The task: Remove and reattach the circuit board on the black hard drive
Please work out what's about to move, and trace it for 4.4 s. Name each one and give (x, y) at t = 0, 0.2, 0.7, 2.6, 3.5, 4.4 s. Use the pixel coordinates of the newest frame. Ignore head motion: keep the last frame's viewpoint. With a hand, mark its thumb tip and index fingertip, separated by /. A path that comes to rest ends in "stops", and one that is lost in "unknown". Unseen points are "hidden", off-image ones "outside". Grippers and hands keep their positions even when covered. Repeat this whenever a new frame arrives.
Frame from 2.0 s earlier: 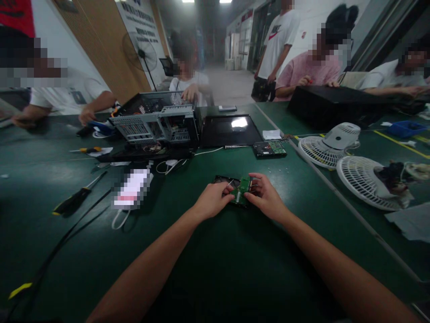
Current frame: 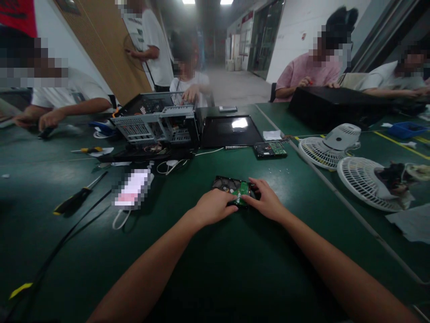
small green-handled screwdriver: hidden hidden hidden hidden (290, 177) (253, 175)
left hand: (238, 207)/(238, 203) (238, 208)/(239, 201) (246, 201)/(247, 192) (237, 199)/(238, 188) stops
right hand: (245, 195)/(247, 178) (245, 195)/(247, 178) (259, 180)/(259, 178) unknown

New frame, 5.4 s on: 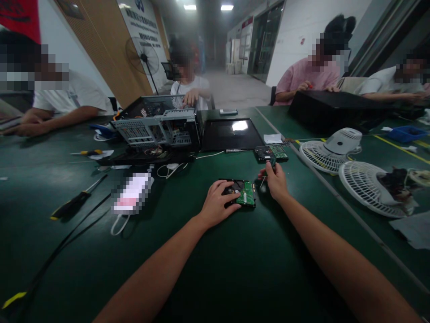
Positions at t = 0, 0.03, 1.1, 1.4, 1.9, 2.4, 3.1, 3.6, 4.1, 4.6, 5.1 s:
small green-handled screwdriver: (270, 169) (270, 169) (271, 167) (267, 166) (267, 164) (269, 163) (265, 166) stops
right hand: (266, 163)/(265, 165) (265, 163)/(265, 165) (267, 166)/(271, 165) (263, 168)/(267, 164) (261, 167)/(264, 168) (264, 167)/(266, 168) (258, 169)/(262, 168) (258, 170)/(261, 169) (253, 173)/(260, 159) (253, 175)/(267, 155) (258, 173)/(270, 155)

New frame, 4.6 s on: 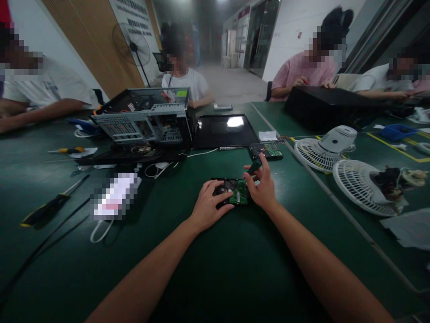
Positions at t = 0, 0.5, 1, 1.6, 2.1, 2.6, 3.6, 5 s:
small green-handled screwdriver: (254, 168) (257, 168) (254, 169) (255, 169) (255, 168) (251, 167) (244, 169) (240, 169)
left hand: (230, 205)/(232, 194) (230, 205)/(232, 194) (230, 205)/(232, 193) (230, 206)/(233, 193) (230, 205)/(233, 193) (237, 200)/(237, 183) (245, 164)/(251, 159) (242, 162)/(246, 156)
right hand: (247, 175)/(262, 154) (253, 173)/(264, 155) (250, 174)/(260, 158) (252, 174)/(261, 157) (251, 176)/(262, 158) (247, 174)/(258, 157) (248, 173)/(245, 171) (263, 164)/(261, 174)

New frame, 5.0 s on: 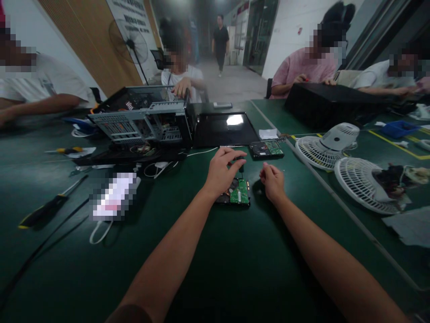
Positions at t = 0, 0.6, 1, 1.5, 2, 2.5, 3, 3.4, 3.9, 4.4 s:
right hand: (264, 162)/(263, 173) (245, 215)/(241, 192) (246, 206)/(240, 192) stops

